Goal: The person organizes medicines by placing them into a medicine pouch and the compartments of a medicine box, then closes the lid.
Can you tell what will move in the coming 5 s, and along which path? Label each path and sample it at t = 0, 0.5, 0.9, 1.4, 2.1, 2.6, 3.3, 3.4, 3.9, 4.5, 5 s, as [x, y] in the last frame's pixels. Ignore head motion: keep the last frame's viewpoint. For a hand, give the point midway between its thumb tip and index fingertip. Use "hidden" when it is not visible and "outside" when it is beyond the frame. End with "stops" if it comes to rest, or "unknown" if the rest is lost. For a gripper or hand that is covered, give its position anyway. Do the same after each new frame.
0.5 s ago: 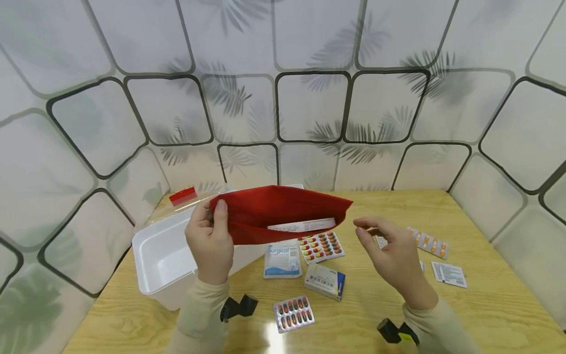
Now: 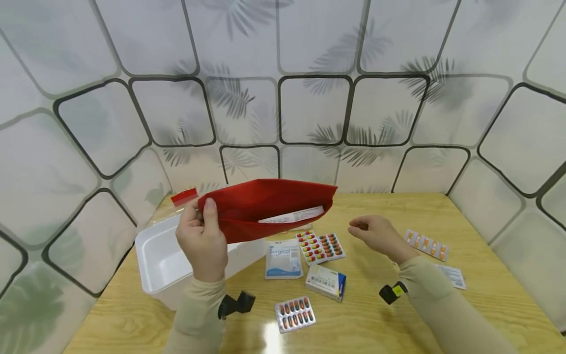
red fabric medicine pouch: [264, 208] [262, 208] [262, 207] [263, 209] [263, 209] [264, 209] [264, 209] [264, 209] [269, 210] [278, 213] [279, 214]
long flat white medicine box: [293, 215] [290, 214] [291, 213] [291, 214] [292, 215] [291, 215] [293, 215] [293, 215] [298, 218] [302, 225] [303, 228]
white and blue surgical packet: [284, 259] [284, 259] [284, 259] [283, 260] [283, 263] [280, 265] [306, 241] [314, 232] [363, 184] [383, 172] [365, 178]
left hand: [213, 197] [211, 197] [211, 197] [212, 197] [212, 197] [212, 197] [212, 197] [212, 198] [215, 197] [224, 199] [228, 199]
right hand: [348, 225] [312, 242] [297, 247] [292, 246] [297, 249] [294, 247] [320, 224] [330, 218] [380, 193] [404, 190] [393, 196]

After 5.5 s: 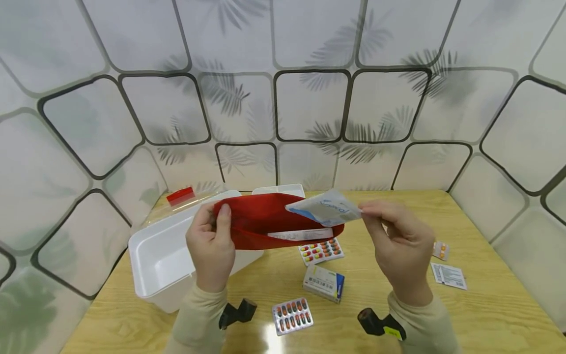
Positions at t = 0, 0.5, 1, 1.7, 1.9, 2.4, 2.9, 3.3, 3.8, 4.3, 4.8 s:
red fabric medicine pouch: [276, 220] [284, 225] [294, 231] [294, 228] [296, 231] [296, 228] [282, 220] [265, 212] [256, 209] [259, 210] [265, 212]
long flat white medicine box: [302, 235] [308, 243] [306, 245] [303, 249] [303, 250] [306, 248] [311, 237] [300, 222] [292, 215] [293, 218] [296, 222]
white and blue surgical packet: [325, 208] [309, 229] [304, 234] [298, 239] [296, 239] [300, 233] [300, 231] [281, 217] [272, 213] [275, 215] [280, 218]
left hand: [229, 203] [245, 208] [262, 216] [255, 213] [265, 219] [259, 215] [234, 205] [212, 199] [203, 197] [206, 199] [212, 198]
right hand: [364, 212] [330, 230] [300, 245] [304, 240] [304, 242] [305, 234] [332, 221] [366, 199] [378, 209] [382, 238] [359, 259]

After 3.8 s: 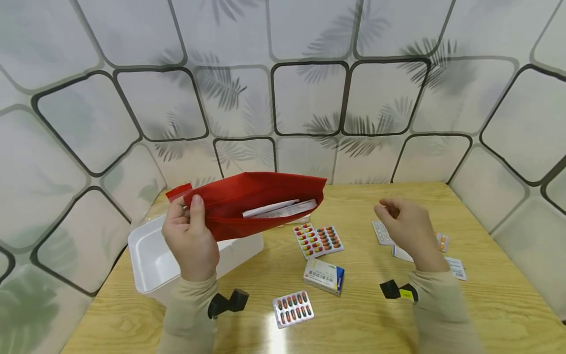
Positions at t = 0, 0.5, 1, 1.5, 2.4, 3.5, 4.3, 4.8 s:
red fabric medicine pouch: [254, 204] [257, 205] [263, 207] [266, 208] [273, 210] [273, 210] [294, 220] [296, 226]
long flat white medicine box: [290, 209] [291, 212] [295, 216] [298, 218] [304, 223] [302, 222] [317, 239] [323, 247]
white and blue surgical packet: [271, 207] [273, 210] [278, 213] [280, 214] [286, 219] [285, 219] [306, 232] [305, 240]
white and blue medicine box with barcode: [324, 276] [324, 276] [324, 276] [322, 277] [324, 278] [350, 230] [366, 209] [336, 228]
left hand: [200, 193] [203, 195] [209, 194] [214, 195] [221, 197] [220, 197] [250, 205] [262, 210]
right hand: [377, 203] [381, 232] [359, 252] [335, 271] [327, 276] [362, 223] [388, 212] [358, 233]

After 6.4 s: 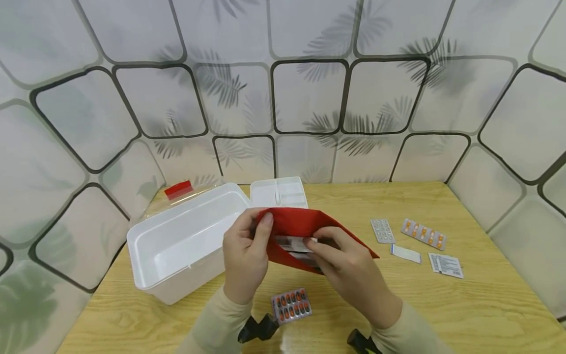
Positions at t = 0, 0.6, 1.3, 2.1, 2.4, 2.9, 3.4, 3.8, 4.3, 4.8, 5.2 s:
red fabric medicine pouch: [302, 234] [295, 228] [264, 209] [255, 205] [255, 205] [261, 207] [261, 208] [260, 207] [261, 207] [261, 207] [265, 209]
long flat white medicine box: [305, 258] [309, 255] [299, 226] [287, 218] [287, 218] [291, 220] [291, 221] [291, 220] [291, 220] [291, 220] [295, 222]
white and blue surgical packet: hidden [301, 249] [282, 222] [272, 216] [272, 216] [278, 219] [278, 219] [278, 219] [278, 219] [278, 219] [282, 221]
white and blue medicine box with barcode: [296, 244] [298, 240] [272, 215] [263, 209] [263, 209] [268, 212] [268, 211] [268, 211] [267, 211] [267, 211] [272, 214]
blister pack of orange and dark green capsules: [329, 240] [329, 240] [329, 240] [329, 240] [329, 240] [329, 240] [326, 239] [330, 239] [328, 241] [337, 223] [357, 192]
left hand: [274, 214] [252, 204] [209, 191] [201, 189] [202, 190] [208, 190] [208, 191] [209, 190] [209, 190] [208, 190] [213, 192]
right hand: [306, 249] [316, 245] [354, 214] [360, 212] [350, 219] [334, 222] [327, 230] [333, 228] [335, 228] [349, 213] [372, 185]

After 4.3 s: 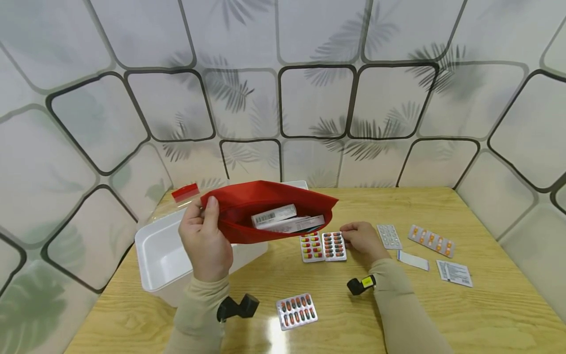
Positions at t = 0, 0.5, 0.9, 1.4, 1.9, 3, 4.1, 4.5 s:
blister pack of orange and dark green capsules: [334, 246] [344, 228] [363, 198] [361, 192] [331, 202] [309, 214] stops
right hand: [341, 232] [355, 218] [379, 190] [381, 185] [353, 196] [322, 210] [323, 216] [330, 213]

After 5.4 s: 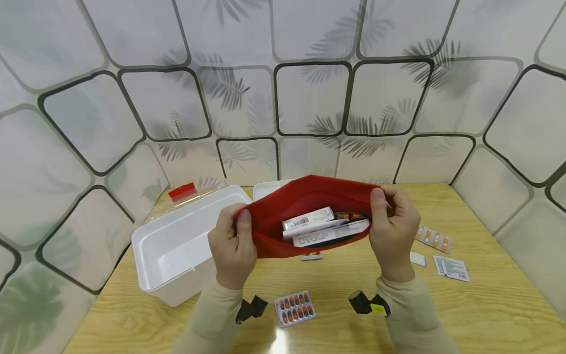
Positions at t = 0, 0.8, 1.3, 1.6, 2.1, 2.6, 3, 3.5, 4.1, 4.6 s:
red fabric medicine pouch: [308, 214] [286, 210] [265, 204] [260, 204] [256, 204] [257, 205] stops
long flat white medicine box: [332, 234] [316, 225] [298, 216] [293, 212] [287, 211] [287, 213] [288, 214] stops
white and blue surgical packet: [315, 228] [297, 222] [281, 215] [275, 212] [271, 212] [272, 213] [273, 214] stops
white and blue medicine box with barcode: [308, 219] [290, 214] [273, 207] [268, 206] [265, 206] [265, 206] [265, 208] stops
blister pack of orange and dark green capsules: [350, 216] [332, 210] [310, 202] [304, 199] [298, 199] [298, 201] [299, 203] [300, 204] stops
blister pack of red and yellow capsules: [311, 256] [311, 256] [311, 256] [311, 256] [311, 256] [311, 256] [306, 242] [303, 244] [304, 248] [303, 249]
left hand: [251, 209] [224, 200] [208, 195] stops
right hand: [372, 191] [369, 189] [363, 196] [356, 216] [348, 239] [328, 251] [316, 253] [322, 257] [336, 239] [322, 248]

